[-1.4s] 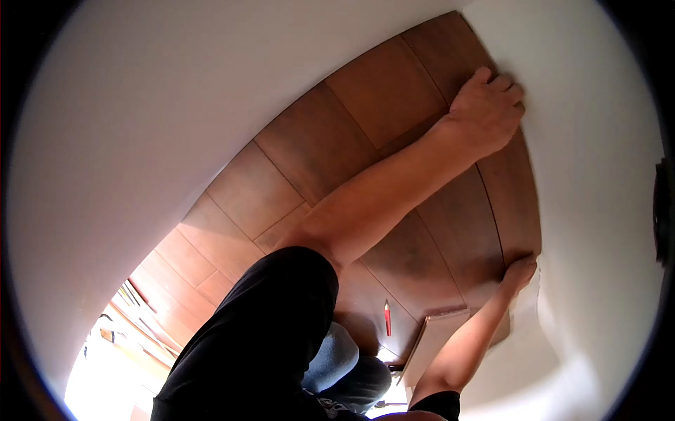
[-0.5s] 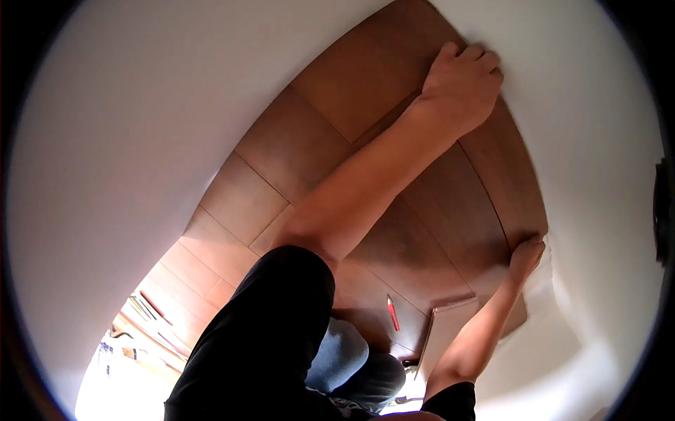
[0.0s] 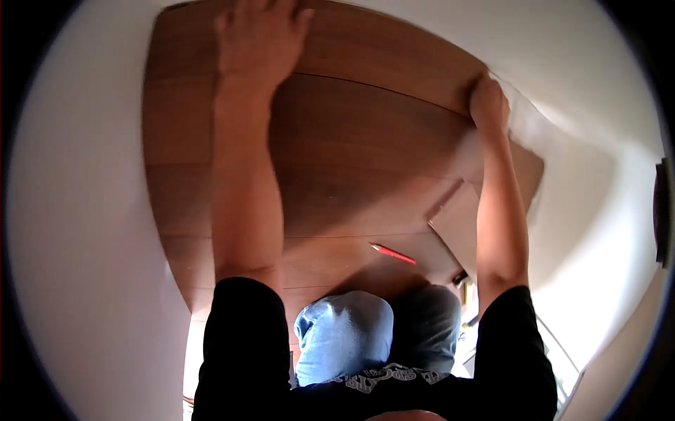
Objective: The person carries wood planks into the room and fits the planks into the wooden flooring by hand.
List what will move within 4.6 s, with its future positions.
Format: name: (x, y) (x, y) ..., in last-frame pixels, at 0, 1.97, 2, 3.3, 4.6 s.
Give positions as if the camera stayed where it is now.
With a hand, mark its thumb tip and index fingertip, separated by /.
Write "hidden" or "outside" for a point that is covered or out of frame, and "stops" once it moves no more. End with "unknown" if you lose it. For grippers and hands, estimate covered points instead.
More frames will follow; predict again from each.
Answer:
long brown wood floor plank: (332, 40) (372, 36) (373, 34) (251, 37) (303, 12)
left hand: (310, 7)/outside (329, 6)/outside (329, 6)/outside (258, 112)/(192, 93) (255, 112)/(190, 92)
right hand: (484, 77)/(484, 83) (491, 70)/(492, 79) (491, 70)/(491, 78) (272, 108)/(262, 53) (315, 29)/(292, 7)

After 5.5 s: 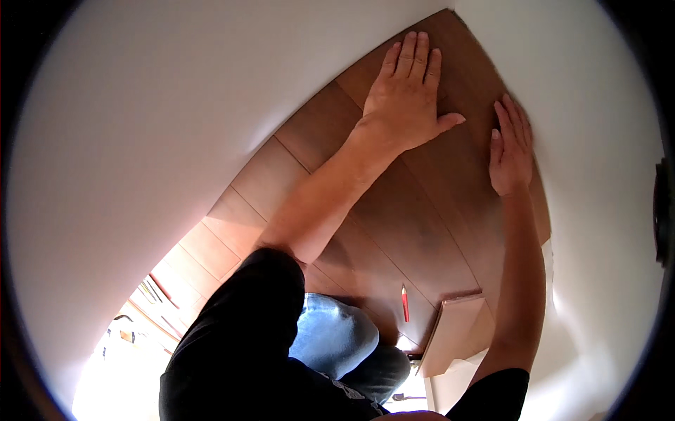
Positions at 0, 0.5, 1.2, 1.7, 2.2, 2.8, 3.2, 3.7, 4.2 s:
long brown wood floor plank: (489, 105) (488, 104) (512, 159) stops
shorter brown wood floor plank: (451, 330) (451, 330) (451, 330) (451, 330) (451, 330) (441, 326) (439, 325) (514, 301) (503, 311)
left hand: (463, 113)/(434, 47) (460, 114)/(440, 53) (456, 114)/(441, 57) (458, 116)/(445, 59) (436, 101)/(428, 43) (450, 97)/(442, 49) (534, 216)/(547, 197) (538, 198)/(539, 190) (538, 197)/(533, 189)
right hand: (500, 128)/(499, 102) (496, 143)/(491, 115) (515, 163)/(516, 134) (497, 154)/(497, 126) (457, 319)/(478, 307) (412, 347)/(455, 334) (414, 348)/(455, 334) (489, 311)/(521, 296) (481, 317)/(510, 298)

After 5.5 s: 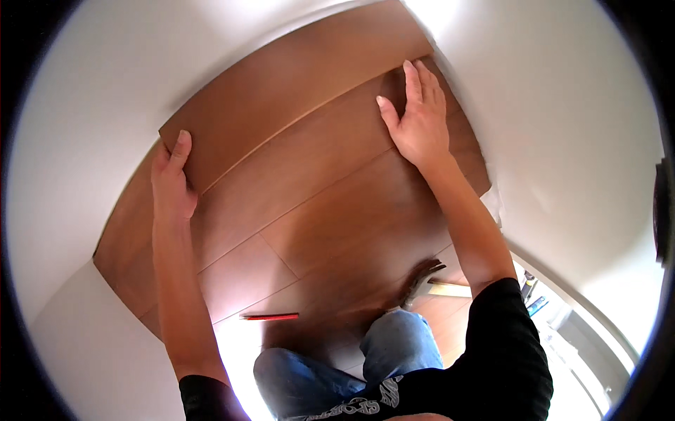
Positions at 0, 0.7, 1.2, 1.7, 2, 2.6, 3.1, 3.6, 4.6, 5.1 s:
shorter brown wood floor plank: (285, 86) (292, 77) (278, 81) (263, 95) (260, 98) (281, 86) (284, 79) (295, 70) (287, 79) (295, 67)
left hand: (184, 129)/(189, 124) (182, 126)/(182, 117) (211, 114)/(197, 134) (214, 119)/(189, 160) (206, 120)/(190, 147) (207, 130)/(191, 143) (183, 265)/(163, 252) (184, 269)/(166, 252) unknown
right hand: (385, 99)/(411, 66) (428, 74)/(444, 48) (413, 69)/(412, 44) (397, 70)/(389, 47) (394, 72)/(387, 50) (395, 74)/(389, 55) (401, 74)/(383, 57) (409, 71)/(394, 53) (399, 77)/(386, 61) (406, 73)/(386, 56)

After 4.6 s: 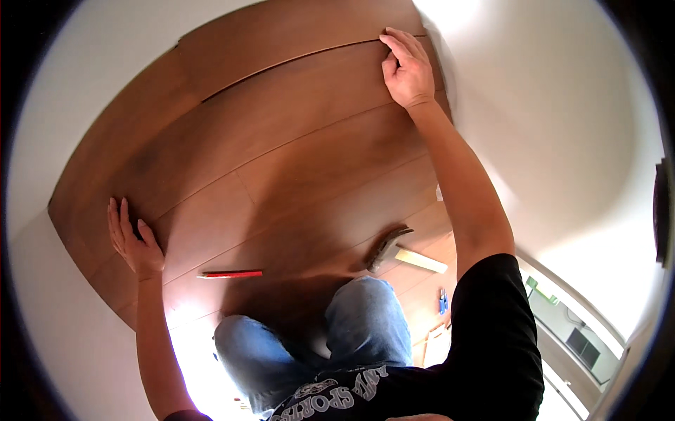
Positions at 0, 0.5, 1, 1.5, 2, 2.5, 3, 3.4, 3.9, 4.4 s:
shorter brown wood floor plank: (295, 32) (309, 23) (304, 17) (305, 20) (313, 22) (312, 26) (314, 27) (295, 42) (300, 30) (291, 33)
right hand: (391, 54)/(383, 39) (397, 52)/(384, 34) (405, 49)/(391, 31) (397, 51)/(384, 31) (400, 49)/(388, 30) (400, 50)/(388, 30) (402, 50)/(389, 30) (391, 51)/(380, 32) (388, 51)/(382, 35) (376, 52)/(373, 32)

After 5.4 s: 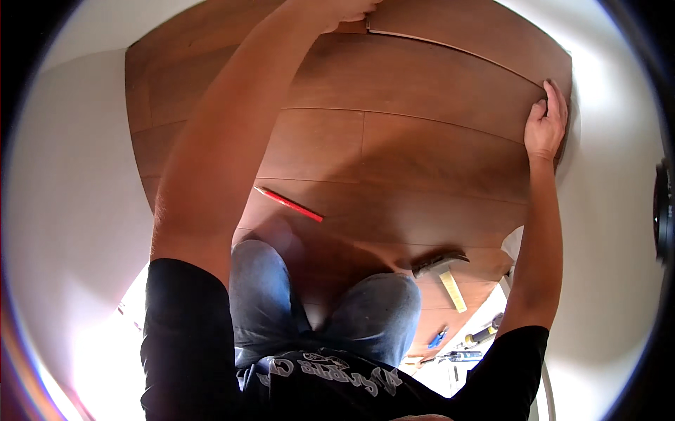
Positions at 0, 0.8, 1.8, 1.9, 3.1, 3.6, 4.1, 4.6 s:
shorter brown wood floor plank: (480, 29) (508, 42) (479, 29) (479, 27) (461, 28) (493, 38) (491, 37) (484, 31)
left hand: (364, 14)/(349, 5) outside (398, 4)/outside (403, 1)/outside outside outside outside outside
right hand: (544, 100)/(547, 81) (538, 99)/(547, 82) (552, 55)/(559, 46) (552, 49)/(557, 41) (542, 35)/(546, 24) (532, 37)/(537, 24) (531, 35)/(535, 24) (536, 32)/(539, 26)

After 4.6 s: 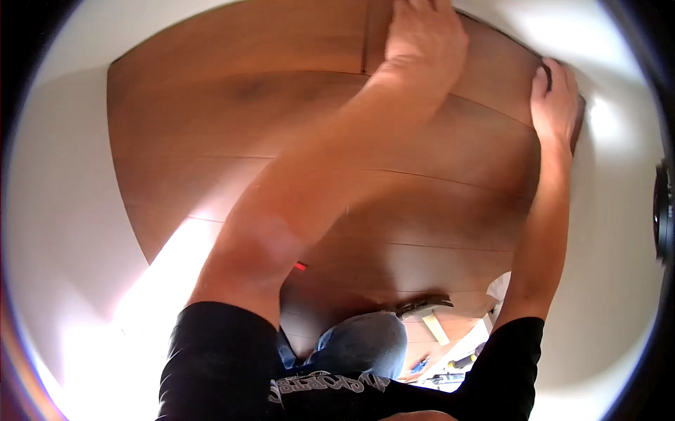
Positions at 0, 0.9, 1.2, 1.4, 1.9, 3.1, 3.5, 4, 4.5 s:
shorter brown wood floor plank: (490, 72) (475, 60) (474, 58) (479, 58) (478, 54) (513, 103) stops
left hand: (436, 25)/(425, 7) (347, 130)/(346, 90) (235, 115)/(214, 83) (236, 115)/(216, 83) (238, 112)/(216, 78) (211, 137)/(205, 107) (193, 269)/(181, 252) (201, 266)/(186, 249) (209, 269)/(195, 253)
right hand: (544, 68)/(548, 60) (540, 72)/(541, 59) (538, 68)/(539, 57) (540, 70)/(541, 58) (540, 70)/(541, 55) (448, 175)/(471, 150) (454, 169)/(474, 146) (487, 157)/(501, 131) (459, 151)/(489, 143)

